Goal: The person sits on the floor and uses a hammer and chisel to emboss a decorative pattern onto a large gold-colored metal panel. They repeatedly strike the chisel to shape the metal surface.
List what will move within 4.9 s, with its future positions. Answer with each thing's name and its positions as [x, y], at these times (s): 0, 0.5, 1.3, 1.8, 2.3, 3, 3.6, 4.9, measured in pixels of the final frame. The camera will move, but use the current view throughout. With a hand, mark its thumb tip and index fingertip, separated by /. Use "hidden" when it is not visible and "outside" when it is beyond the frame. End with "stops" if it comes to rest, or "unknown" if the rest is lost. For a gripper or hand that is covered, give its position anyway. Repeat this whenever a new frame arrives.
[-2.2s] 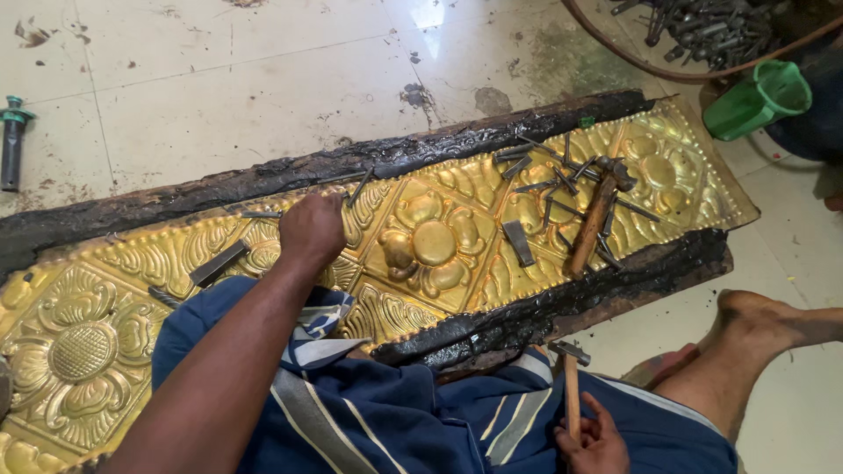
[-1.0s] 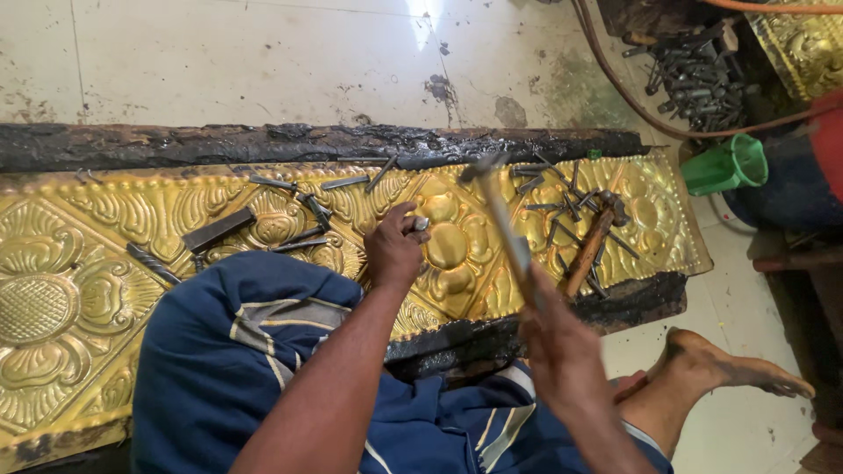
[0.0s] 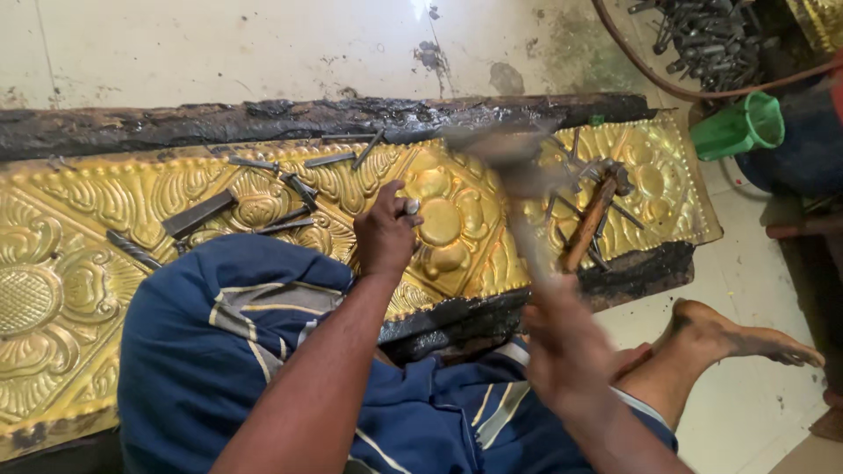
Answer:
small hammer with light wooden handle and blue stripe: [529, 237] [465, 241] [473, 237] [534, 260] [671, 207] [505, 201] [476, 244] [472, 239]
short steel chisel punch: [408, 208] [409, 214] [407, 200] [412, 198] [407, 200] [398, 194] [407, 206] [415, 205]
left hand: [409, 213]/[403, 184] [415, 217]/[402, 182] [411, 207]/[398, 168] [409, 202]/[408, 168] [404, 207]/[403, 174] [396, 200]/[396, 171] [412, 208]/[403, 178] [426, 207]/[410, 166]
right hand: [504, 300]/[502, 251] [514, 318]/[500, 270] [507, 315]/[506, 254] [565, 301]/[571, 278] [589, 293]/[651, 246] [534, 297]/[536, 251] [510, 309]/[513, 263] [513, 309]/[508, 256]

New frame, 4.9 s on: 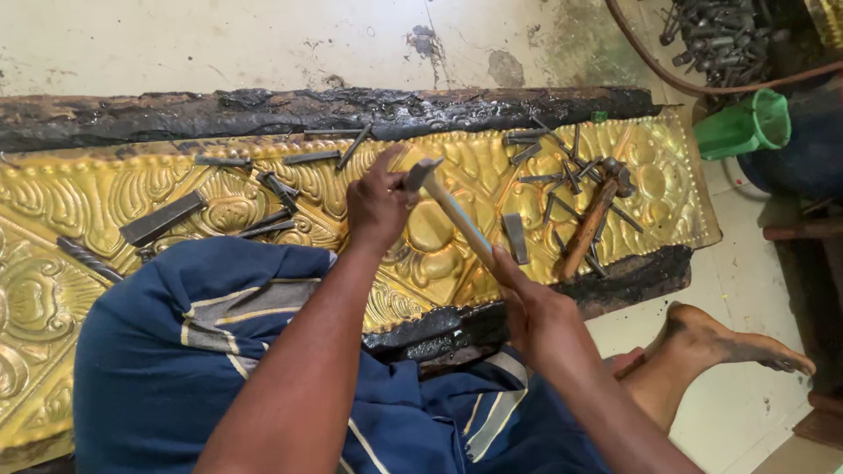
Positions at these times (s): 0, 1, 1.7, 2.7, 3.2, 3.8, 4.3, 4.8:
small hammer with light wooden handle and blue stripe: [465, 225] [615, 146] [543, 210] [491, 226] [524, 242] [607, 245] [758, 197] [796, 198]
short steel chisel punch: [406, 187] [415, 186] [422, 186] [432, 188] [436, 195] [434, 188] [423, 194] [420, 195]
left hand: [417, 190]/[400, 146] [419, 197]/[412, 148] [422, 199]/[419, 146] [429, 195]/[442, 147] [430, 201]/[448, 153] [437, 196]/[443, 177] [426, 204]/[428, 164] [425, 206]/[420, 166]
right hand: [507, 299]/[503, 244] [599, 259]/[623, 214] [560, 279]/[563, 237] [512, 313]/[523, 261] [540, 307]/[555, 272] [561, 324]/[591, 288] [686, 252]/[654, 247] [681, 229]/[672, 247]

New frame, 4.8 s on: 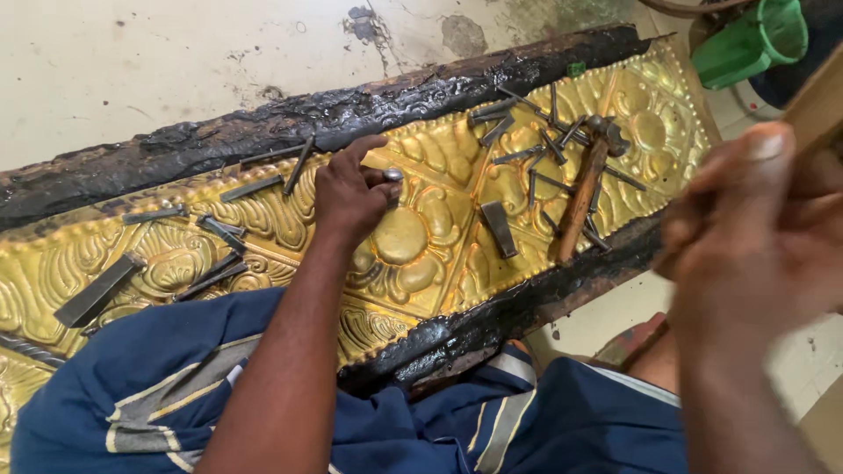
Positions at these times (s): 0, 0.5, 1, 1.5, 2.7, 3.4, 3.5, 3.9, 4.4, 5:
small hammer with light wooden handle and blue stripe: [814, 112] [779, 124] [719, 187] [473, 234] [475, 250] [496, 263] [578, 252] [477, 256] [475, 249] [545, 216]
short steel chisel punch: [390, 176] [405, 180] [407, 183] [413, 189] [416, 194] [420, 197] [415, 197] [414, 195] [408, 189] [408, 186]
left hand: [397, 188]/[383, 145] [404, 183]/[402, 146] [411, 191]/[406, 147] [416, 197]/[414, 157] [402, 199]/[427, 169] [400, 199]/[432, 167] [394, 197]/[427, 166] [402, 200]/[426, 158] [397, 191]/[415, 148] [398, 190]/[415, 144]
right hand: [676, 173]/[669, 195] [709, 189]/[744, 143] [676, 249]/[632, 236] [490, 303]/[498, 250] [492, 323]/[501, 272] [505, 330]/[517, 294] [558, 338]/[579, 306] [492, 321]/[507, 280] [491, 311]/[503, 272] [541, 308]/[550, 279]

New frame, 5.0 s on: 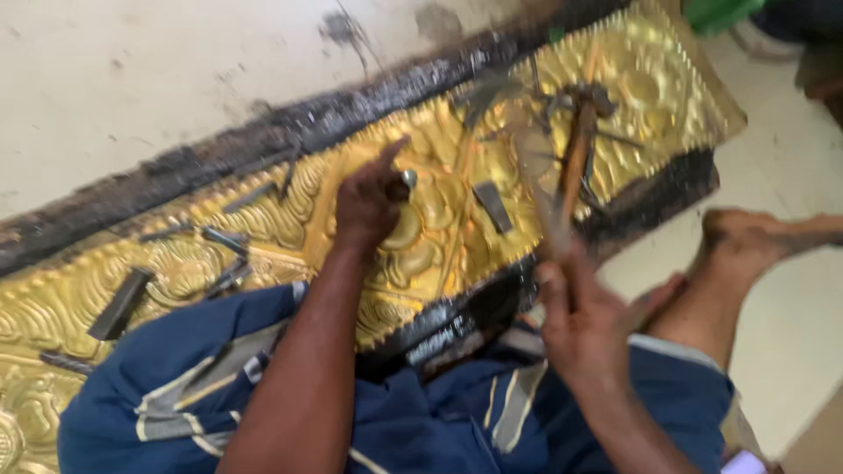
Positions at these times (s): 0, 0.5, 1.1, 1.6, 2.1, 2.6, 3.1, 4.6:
small hammer with light wooden handle and blue stripe: [540, 191] [534, 250] [686, 219] [680, 207] [501, 250] [523, 244] [636, 249] [657, 308]
short steel chisel punch: [406, 180] [405, 187] [405, 184] [402, 187] [415, 186] [417, 200] [421, 200] [427, 219]
left hand: [398, 186]/[405, 139] [395, 197]/[421, 171] [414, 196]/[410, 155] [407, 199]/[409, 154] [410, 195]/[426, 148] [408, 200]/[435, 152] [403, 205]/[440, 155] [406, 219]/[457, 182]
right hand: [546, 284]/[554, 254] [521, 321]/[537, 285] [636, 303]/[640, 273] [586, 282]/[592, 268] [510, 297]/[511, 274] [530, 315]/[544, 278] [592, 341]/[599, 310] [565, 392]/[579, 363]

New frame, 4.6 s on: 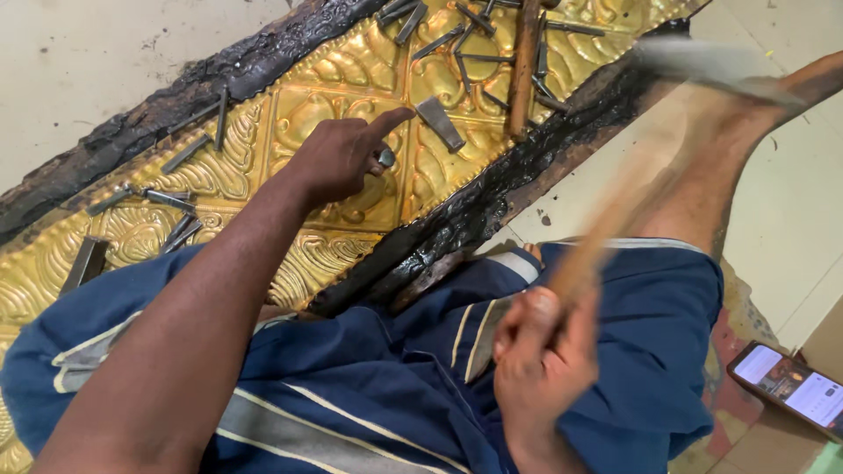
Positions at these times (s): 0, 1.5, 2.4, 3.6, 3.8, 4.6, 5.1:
small hammer with light wooden handle and blue stripe: [619, 204] [553, 181] [620, 205] [476, 252] [468, 259] [370, 177] [327, 139]
short steel chisel punch: [385, 158] [382, 138] [378, 147] [265, 194] [254, 154] [286, 140] [291, 150]
left hand: [365, 162]/[407, 112] [377, 145]/[392, 103] [365, 139]/[392, 96] [282, 189]/[274, 177] [280, 169]/[261, 140] [297, 147]/[271, 114] [290, 153]/[257, 118]
right hand: [527, 306]/[545, 277] [532, 286]/[559, 247] [477, 274]/[485, 248] [486, 302]/[476, 302] [481, 301]/[474, 300] [417, 254]/[417, 194] [406, 221]/[372, 161]

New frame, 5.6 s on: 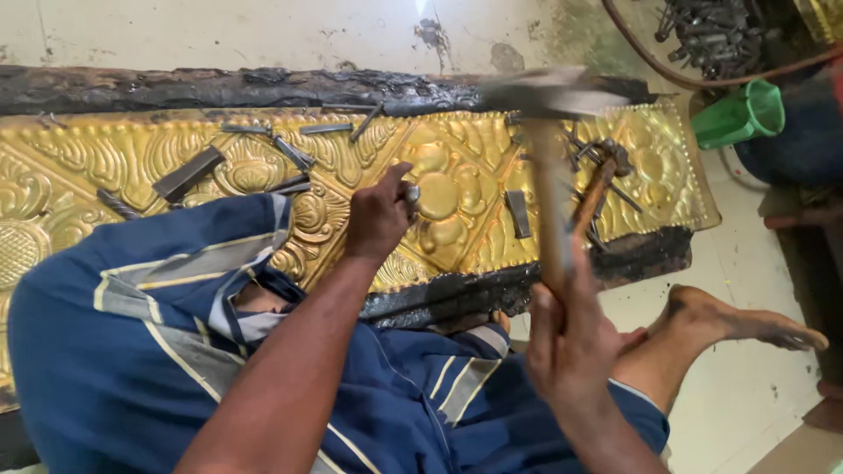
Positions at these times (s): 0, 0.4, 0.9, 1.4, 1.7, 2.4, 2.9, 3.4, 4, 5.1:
small hammer with light wooden handle and blue stripe: [552, 204] [533, 227] [512, 221] [481, 237] [518, 232] [459, 248] [484, 240] [562, 253] [478, 242] [468, 260]
short steel chisel punch: [410, 195] [408, 199] [398, 187] [403, 198] [412, 205] [408, 211] [413, 220] [415, 207] [411, 205] [411, 226]
left hand: [406, 193]/[410, 164] [402, 200]/[407, 166] [396, 182]/[397, 150] [409, 201]/[414, 167] [417, 210]/[420, 185] [410, 210]/[409, 170] [412, 215]/[411, 176] [413, 198]/[431, 190] [408, 201]/[421, 163] [406, 221]/[420, 178]
right hand: [540, 295]/[575, 251] [533, 301]/[561, 263] [531, 291]/[548, 244] [506, 301]/[515, 254] [525, 302]/[536, 265] [494, 299]/[498, 239] [511, 304]/[514, 246] [555, 321]/[573, 286] [503, 307]/[514, 255] [496, 320]/[498, 272]

